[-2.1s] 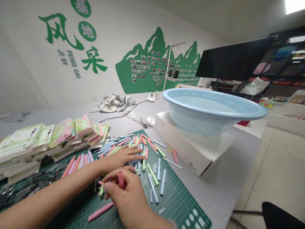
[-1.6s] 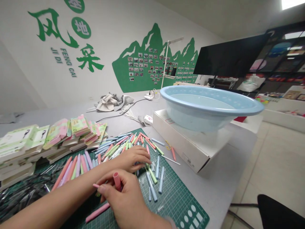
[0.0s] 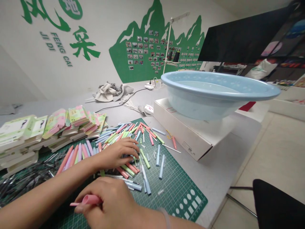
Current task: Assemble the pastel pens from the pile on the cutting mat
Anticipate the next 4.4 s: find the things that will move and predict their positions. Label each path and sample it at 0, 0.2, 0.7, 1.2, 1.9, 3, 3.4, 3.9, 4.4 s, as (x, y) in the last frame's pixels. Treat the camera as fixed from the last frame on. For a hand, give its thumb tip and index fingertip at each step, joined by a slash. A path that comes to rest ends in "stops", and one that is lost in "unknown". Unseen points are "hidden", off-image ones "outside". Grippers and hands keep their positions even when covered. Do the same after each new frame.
pink pen barrel, open-ended half: (92, 200) (92, 199) (94, 197) (110, 176) (118, 167) (118, 165) (109, 179) (88, 214) (121, 184)
thin pen refill: (75, 204) (75, 204) (78, 200) (93, 177) (105, 163) (101, 166) hidden hidden hidden
left hand: (134, 159)/(141, 162) (139, 163)/(144, 169) (145, 167)/(146, 168) (116, 152)/(116, 150) (97, 158)/(101, 156) (99, 166)/(102, 161) (101, 156)/(105, 155) (148, 189)/(148, 182) (138, 168)/(137, 170)
right hand: (76, 208)/(72, 206) (77, 207)/(71, 206) (81, 202)/(74, 203) (97, 179)/(96, 177) (109, 166)/(102, 163) (101, 171)/(103, 164) (99, 183)/(92, 176) (86, 204)/(78, 183) (112, 178)/(104, 165)

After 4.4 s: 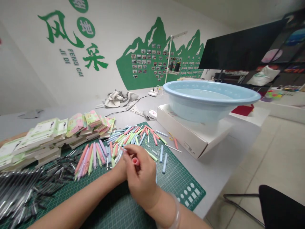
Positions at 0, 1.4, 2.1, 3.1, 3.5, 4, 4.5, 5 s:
pink pen barrel, open-ended half: (136, 162) (132, 152) (123, 161) (129, 153) (129, 153) (116, 160) (118, 164) (121, 159)
thin pen refill: hidden hidden (116, 152) (118, 153) (114, 155) (110, 157) hidden hidden
left hand: (146, 158)/(144, 161) (118, 155)/(119, 153) (111, 149)/(114, 147) (116, 153)/(113, 151) (118, 158)/(124, 150) (111, 150)/(113, 143) (114, 152)/(117, 148) (109, 148)/(115, 136)
right hand: (130, 158)/(124, 149) (118, 155)/(122, 153) (124, 149)/(117, 154) (120, 153)/(121, 157) (120, 154)/(124, 157) (113, 161)/(109, 164) (111, 163)/(117, 156) (117, 157)/(123, 152)

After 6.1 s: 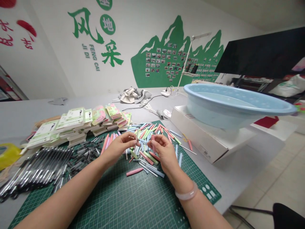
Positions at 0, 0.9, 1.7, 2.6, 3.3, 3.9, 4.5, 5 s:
pink pen barrel, open-ended half: (153, 146) (143, 151) (172, 137) (177, 134) (177, 135) (169, 137) (152, 146) (151, 146)
thin pen refill: (149, 140) hidden (172, 123) hidden hidden (167, 124) hidden hidden
left hand: (138, 142)/(139, 141) (142, 142)/(144, 140) (139, 133)/(140, 134) (153, 144)/(155, 143) (152, 145)/(154, 144) (150, 145)/(152, 144) (144, 126)/(144, 126) (146, 128)/(146, 130)
right hand: (153, 141)/(153, 138) (143, 147)/(140, 146) (173, 131)/(169, 133) (178, 128)/(175, 130) (180, 128)/(175, 130) (170, 131)/(166, 133) (153, 140)/(151, 144) (153, 140)/(151, 144)

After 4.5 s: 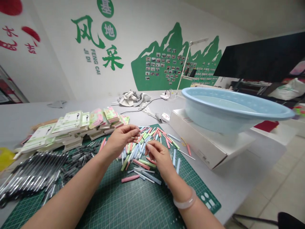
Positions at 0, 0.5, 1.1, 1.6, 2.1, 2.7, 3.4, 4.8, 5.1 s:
pink pen barrel, open-ended half: (148, 151) (146, 151) (146, 152) (157, 144) (157, 149) (147, 154) (145, 153) (146, 162) (146, 162)
pink pen barrel, tapered half: (130, 179) (130, 179) (130, 179) (130, 179) (134, 164) (135, 130) (142, 139) (140, 141) (141, 142)
thin pen refill: hidden hidden hidden (156, 133) (155, 136) (143, 142) hidden hidden hidden
left hand: (139, 131)/(139, 131) (141, 133)/(141, 135) (141, 139)/(142, 134) (126, 164)/(128, 165) (139, 163)/(135, 164) (135, 129)/(135, 131) (143, 139)/(143, 139) (143, 144)/(143, 136) (143, 143)/(143, 136)
right hand: (149, 145)/(147, 149) (149, 145)/(146, 149) (149, 145)/(146, 149) (158, 140)/(155, 142) (157, 140)/(154, 143) (147, 147)/(144, 151) (144, 148)/(141, 149) (143, 152)/(143, 153) (142, 152)/(142, 153)

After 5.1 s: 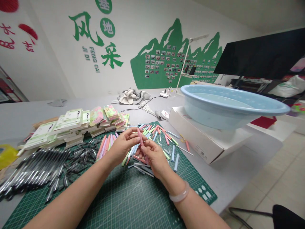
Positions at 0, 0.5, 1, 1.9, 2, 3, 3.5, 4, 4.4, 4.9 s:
pink pen barrel, open-ended half: (145, 156) (144, 156) (144, 156) (142, 161) (144, 158) (139, 147) (138, 148) (136, 149) (136, 148) (134, 150)
pink pen barrel, tapered half: (141, 137) (139, 137) (139, 139) (138, 143) (138, 143) (131, 138) stops
left hand: (143, 138)/(143, 131) (142, 140)/(142, 131) (141, 140)/(143, 131) (140, 138)/(142, 138) (135, 134)/(138, 134) (129, 132)/(130, 132) (129, 132)/(131, 132) (129, 132)/(131, 132) (131, 133)/(135, 133) (132, 134)/(135, 135)
right hand: (142, 147)/(142, 148) (142, 146)/(141, 148) (141, 146)/(141, 148) (141, 146)/(137, 150) (143, 144)/(137, 144) (140, 151)/(135, 145) (139, 151)/(133, 146) (137, 154)/(131, 146) (137, 152)/(132, 144) (134, 155)/(130, 149)

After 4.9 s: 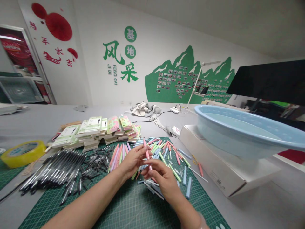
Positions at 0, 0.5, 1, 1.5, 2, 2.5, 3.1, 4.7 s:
pink pen barrel, open-ended half: (150, 165) (129, 156) hidden hidden hidden hidden hidden hidden
pink pen barrel, tapered half: (147, 152) (131, 142) hidden hidden hidden hidden hidden hidden
left hand: (148, 148)/(150, 149) (135, 146)/(133, 147) (126, 147)/(123, 146) (146, 165)/(149, 164) (146, 164)/(153, 160) (145, 160)/(151, 156) (139, 167)/(147, 167) (154, 212)/(160, 209)
right hand: (150, 171)/(146, 163) (159, 161)/(157, 152) (165, 159)/(163, 155) (162, 167)/(154, 159) (160, 166)/(155, 161) (160, 168)/(154, 159) (158, 167)/(153, 165) (167, 158)/(167, 154)

